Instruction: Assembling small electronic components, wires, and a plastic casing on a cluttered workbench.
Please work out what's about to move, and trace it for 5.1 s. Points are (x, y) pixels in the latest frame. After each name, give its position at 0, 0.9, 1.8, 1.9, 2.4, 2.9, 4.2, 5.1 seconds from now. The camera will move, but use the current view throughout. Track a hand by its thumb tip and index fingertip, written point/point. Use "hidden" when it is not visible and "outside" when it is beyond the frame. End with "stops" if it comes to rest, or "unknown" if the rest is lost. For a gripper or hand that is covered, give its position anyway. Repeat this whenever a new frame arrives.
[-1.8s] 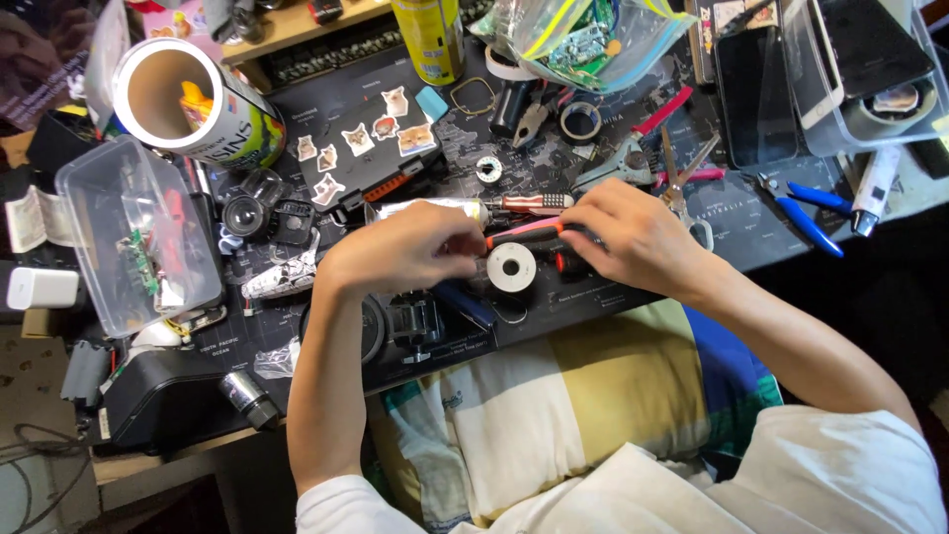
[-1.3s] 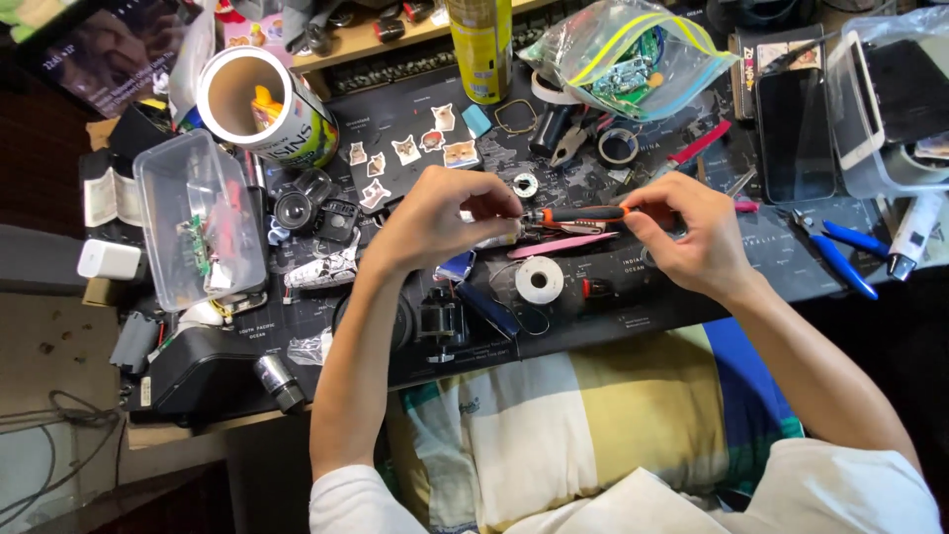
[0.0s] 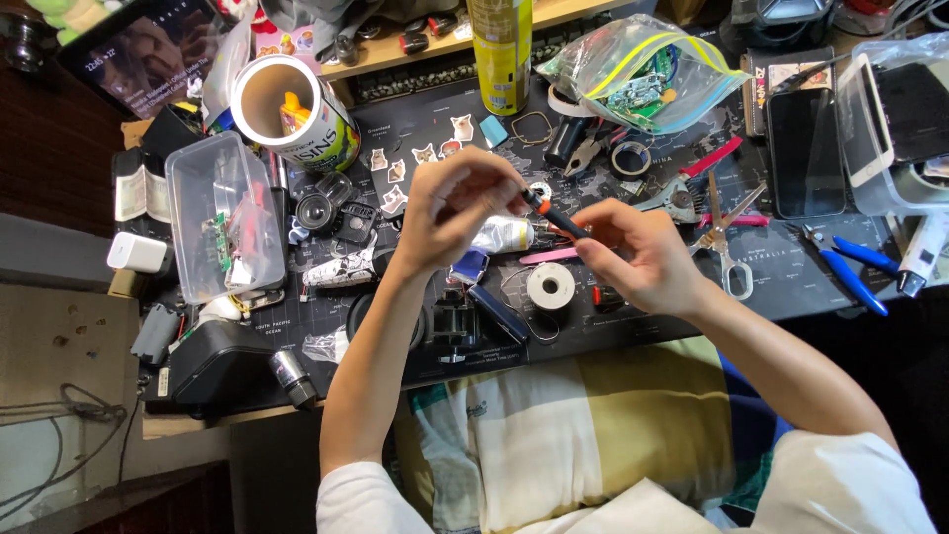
black and orange screwdriver: (556, 217) (464, 117) (457, 85) (459, 86) (457, 84) (456, 84) (502, 130) (506, 129)
left hand: (515, 189)/(525, 183) (468, 176)/(469, 178) (452, 145)/(458, 139) (450, 142)/(457, 139) (445, 150)/(459, 144) (447, 147)/(455, 142) (440, 166)/(443, 156) (440, 149)/(443, 118)
right hand: (579, 247)/(568, 231) (489, 118)/(474, 109) (473, 91)/(456, 78) (473, 91)/(456, 78) (475, 91)/(453, 73) (472, 91)/(452, 73) (514, 146)/(515, 148) (513, 149)/(511, 142)

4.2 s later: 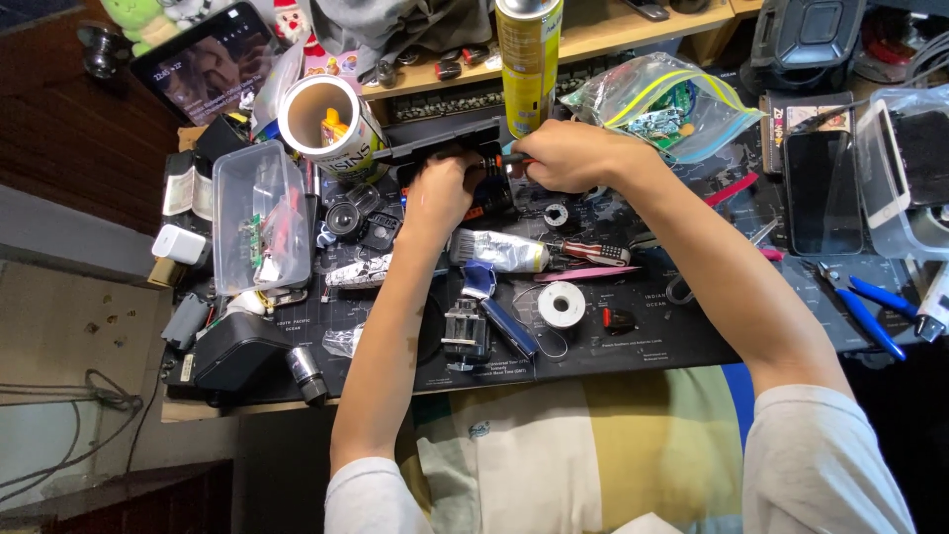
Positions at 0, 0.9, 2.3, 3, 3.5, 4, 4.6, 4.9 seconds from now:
black and orange screwdriver: (522, 157) (525, 157) (508, 154) (508, 150) (529, 144) (525, 147) (527, 132) (537, 165)
small light blue block: (509, 150) (510, 162) hidden hidden (515, 158) (497, 163) (476, 169) (484, 168)
left hand: (462, 187)/(466, 178) (464, 171)/(468, 143) (459, 163)/(463, 144) (451, 168)/(460, 169) (449, 179)/(466, 169) (436, 163)/(462, 153) (449, 168)/(474, 150) (461, 165)/(478, 152)
right hand: (533, 172)/(533, 174) (532, 175)/(531, 169) (509, 161)/(511, 161) (511, 158)/(508, 140) (541, 152)/(509, 131) (518, 162)/(531, 151) (518, 145)/(513, 150) (546, 172)/(545, 168)

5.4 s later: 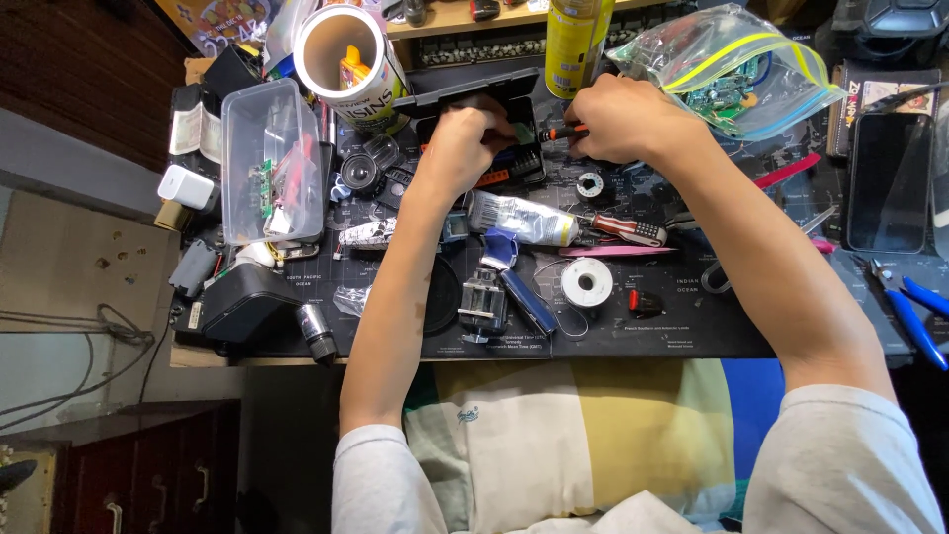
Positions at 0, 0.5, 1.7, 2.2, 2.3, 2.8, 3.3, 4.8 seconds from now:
black and orange screwdriver: (569, 132) (570, 104) (535, 129) (520, 136) (520, 129) (515, 119) (508, 118) hidden
left hand: (504, 142)/(514, 132) (504, 141)/(517, 124) (472, 123)/(502, 111) (471, 133)/(484, 144) (470, 147)/(485, 148) (490, 145)/(490, 153) (429, 182)/(428, 182) (430, 122)/(441, 123)
right hand: (576, 151)/(575, 124) (577, 122)/(591, 119) (531, 147)/(529, 140) (520, 147)/(520, 139) (511, 142)/(504, 133) (490, 134)/(491, 134) (495, 131)/(487, 137) (512, 109)/(497, 105)

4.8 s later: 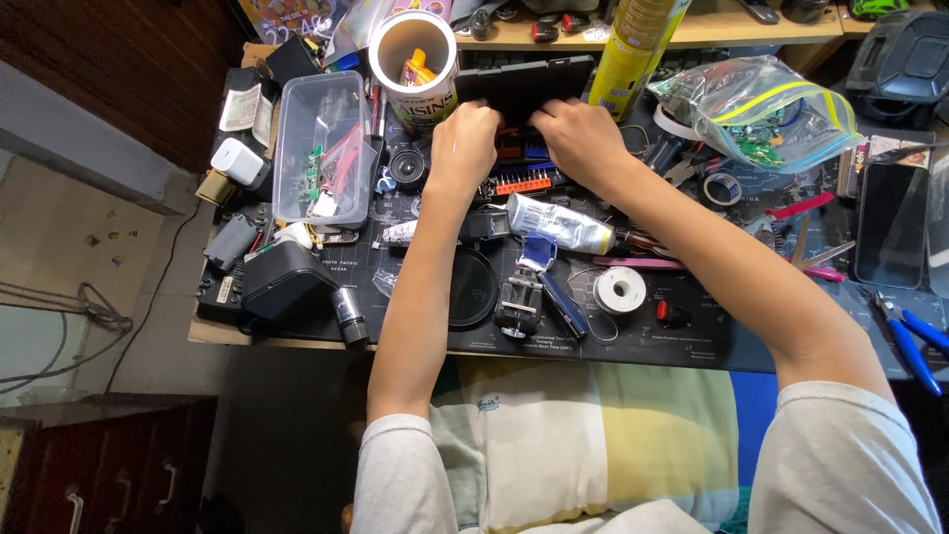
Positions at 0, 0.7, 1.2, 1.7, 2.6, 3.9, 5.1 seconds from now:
black screwdriver bit case with cat stickers: (520, 136) (520, 136) (524, 130) (532, 142) (526, 143) (547, 137) (536, 140)
left hand: (474, 134)/(484, 136) (476, 135)/(490, 132) (475, 137)/(486, 140) (487, 136)/(496, 143) (502, 142)/(497, 141) (531, 110)/(541, 103) (532, 112)/(540, 107)
right hand: (554, 131)/(541, 125) (566, 118)/(543, 118) (579, 127)/(549, 121) (602, 115)/(581, 110) (580, 129)/(570, 130) (649, 208)/(654, 219) (689, 215)/(677, 226)

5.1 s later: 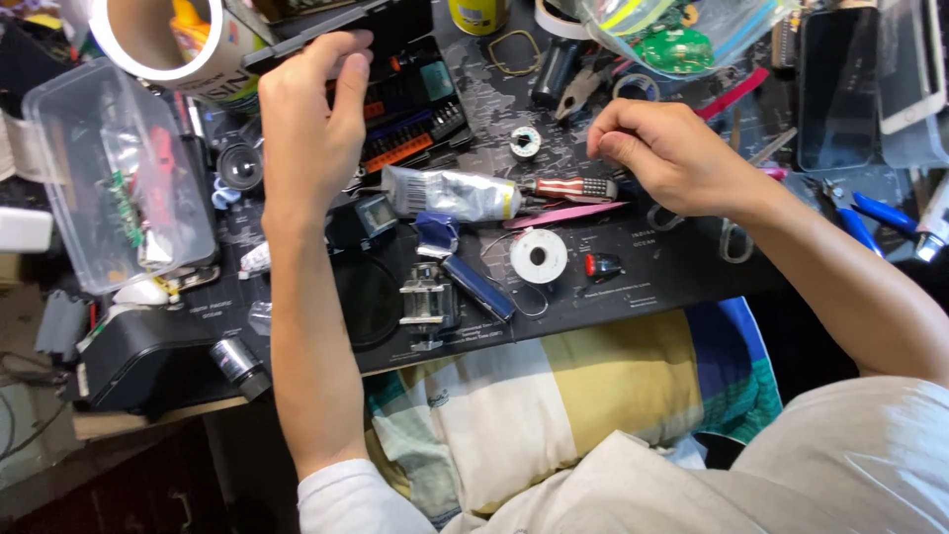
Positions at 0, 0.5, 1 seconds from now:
black screwdriver bit case with cat stickers: (378, 96) (359, 124) (359, 124)
left hand: (360, 55)/(371, 41) (335, 103)/(358, 121) (358, 139)/(373, 120)
right hand: (606, 138)/(595, 154) (596, 139)/(592, 139) (478, 339)/(502, 285)

